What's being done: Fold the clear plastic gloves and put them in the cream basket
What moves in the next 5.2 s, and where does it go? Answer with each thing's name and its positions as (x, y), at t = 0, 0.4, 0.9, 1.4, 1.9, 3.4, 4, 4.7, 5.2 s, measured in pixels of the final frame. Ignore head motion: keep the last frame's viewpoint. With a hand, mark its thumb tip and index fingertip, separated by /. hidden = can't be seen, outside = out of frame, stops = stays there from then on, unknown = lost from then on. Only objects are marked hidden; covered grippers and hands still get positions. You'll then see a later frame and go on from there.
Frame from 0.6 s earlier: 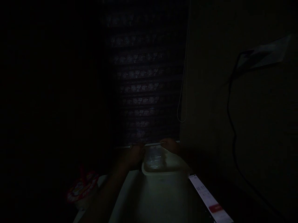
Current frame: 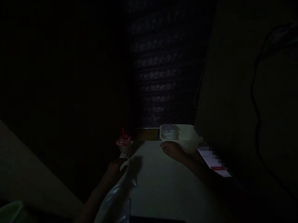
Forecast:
clear plastic glove: (131, 180) (132, 184) (151, 166) (174, 158) (176, 164) (173, 176) (174, 173) (178, 167) (176, 155)
left hand: (126, 166)/(130, 162) (126, 185)/(132, 179) (146, 162)/(147, 164) (164, 155)/(165, 157) (167, 156)/(168, 160) (165, 174)/(164, 163) (166, 176)/(166, 167) (167, 157)/(168, 157) (163, 148)/(162, 149)
right hand: (163, 149)/(159, 148) (138, 182)/(137, 182) (156, 160)/(153, 160) (184, 155)/(181, 156) (184, 157)/(180, 156) (178, 173)/(173, 159) (183, 165)/(179, 159) (188, 161)/(184, 160) (192, 148)/(187, 149)

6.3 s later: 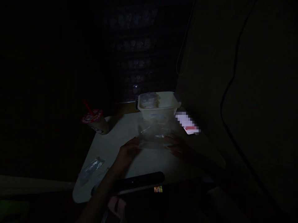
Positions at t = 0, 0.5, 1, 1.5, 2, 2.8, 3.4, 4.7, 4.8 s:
clear plastic glove: (154, 136) (153, 146) (147, 150) (146, 149) (150, 147) (152, 145) stops
left hand: (140, 148)/(143, 148) (134, 155)/(139, 152) (138, 167)/(136, 159) (140, 162)/(133, 154) (141, 158)/(136, 153) (140, 162)/(139, 154) (135, 161)/(138, 151) (163, 170)/(162, 157) (168, 170)/(165, 158)
right hand: (171, 152)/(165, 150) (175, 157)/(168, 154) (136, 139)/(135, 138) (132, 140)/(132, 140) (142, 132)/(139, 132) (146, 134)/(141, 132) (146, 133)/(142, 131) unknown

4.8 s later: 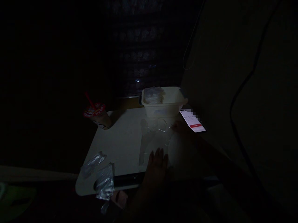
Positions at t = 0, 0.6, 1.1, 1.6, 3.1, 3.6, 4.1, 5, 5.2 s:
clear plastic glove: (155, 141) (159, 140) (160, 141) (160, 140) (159, 147) (161, 149) (160, 148) (160, 145) (159, 145)
left hand: (171, 168)/(168, 155) (159, 143)/(161, 134) (164, 146)/(162, 136) (163, 147)/(161, 135) unknown
right hand: (172, 127)/(174, 129) (164, 131)/(163, 125) (168, 138)/(164, 131) (166, 144)/(165, 134) (172, 177)/(170, 177) (179, 163)/(173, 153) (175, 156)/(172, 157) (174, 148)/(171, 143) (173, 147)/(170, 141)

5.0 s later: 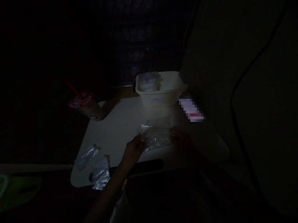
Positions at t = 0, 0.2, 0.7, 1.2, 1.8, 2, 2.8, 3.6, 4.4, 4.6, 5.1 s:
left hand: (144, 141)/(145, 140) (143, 140)/(144, 134) (155, 147)/(154, 134) (159, 151)/(156, 136) (157, 139)/(158, 131) (155, 136)/(154, 127) (154, 142)/(147, 128) (160, 151)/(163, 144) (143, 131)/(143, 133) (141, 133)/(143, 134) (147, 139)/(147, 137)
right hand: (171, 138)/(168, 133) (170, 137)/(167, 131) (170, 136)/(167, 130) (164, 139)/(158, 134) (158, 143)/(156, 131) (158, 143)/(156, 131) (157, 136)/(158, 125) (170, 125)/(164, 119) (178, 117)/(161, 122) (164, 131)/(158, 132) (163, 137)/(162, 140)

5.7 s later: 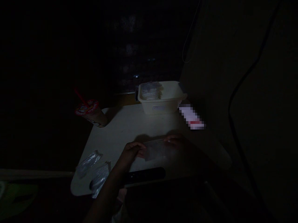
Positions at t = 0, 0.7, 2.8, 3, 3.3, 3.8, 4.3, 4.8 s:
clear plastic glove: (156, 150) hidden (154, 142) (154, 141) (156, 142) (156, 148) (159, 146) (154, 147)
left hand: (142, 147)/(144, 148) (152, 150)/(154, 138) (152, 138)/(154, 138) (152, 141)/(154, 140) (151, 141)/(154, 141) (148, 144)/(152, 142) (153, 146)/(156, 134) (153, 153)/(154, 140)
right hand: (167, 139)/(164, 142) (152, 147)/(149, 135) (156, 141)/(157, 142) (157, 140)/(160, 144) (157, 141)/(158, 144) (159, 140)/(156, 142) (171, 139)/(163, 133) (151, 153)/(153, 139)

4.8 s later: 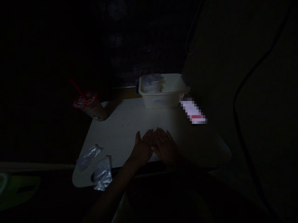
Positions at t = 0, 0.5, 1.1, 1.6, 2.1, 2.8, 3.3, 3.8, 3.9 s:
clear plastic glove: (155, 141) (155, 141) (155, 141) (158, 141) (158, 140) (157, 121) (153, 70) (149, 80) (150, 81)
left hand: (154, 147)/(155, 134) (154, 147)/(156, 134) (155, 148)/(156, 134) (155, 145)/(156, 134) (150, 137)/(150, 127) (141, 122)/(143, 118) (134, 122)/(136, 118) (136, 122)/(137, 118) (136, 122)/(137, 118)
right hand: (152, 147)/(154, 133) (152, 147)/(155, 133) (152, 147)/(154, 133) (157, 137)/(156, 134) (159, 134)/(158, 134) (163, 117)/(161, 111) (159, 67)/(159, 63) (152, 73)/(152, 72) (151, 71)/(151, 67)

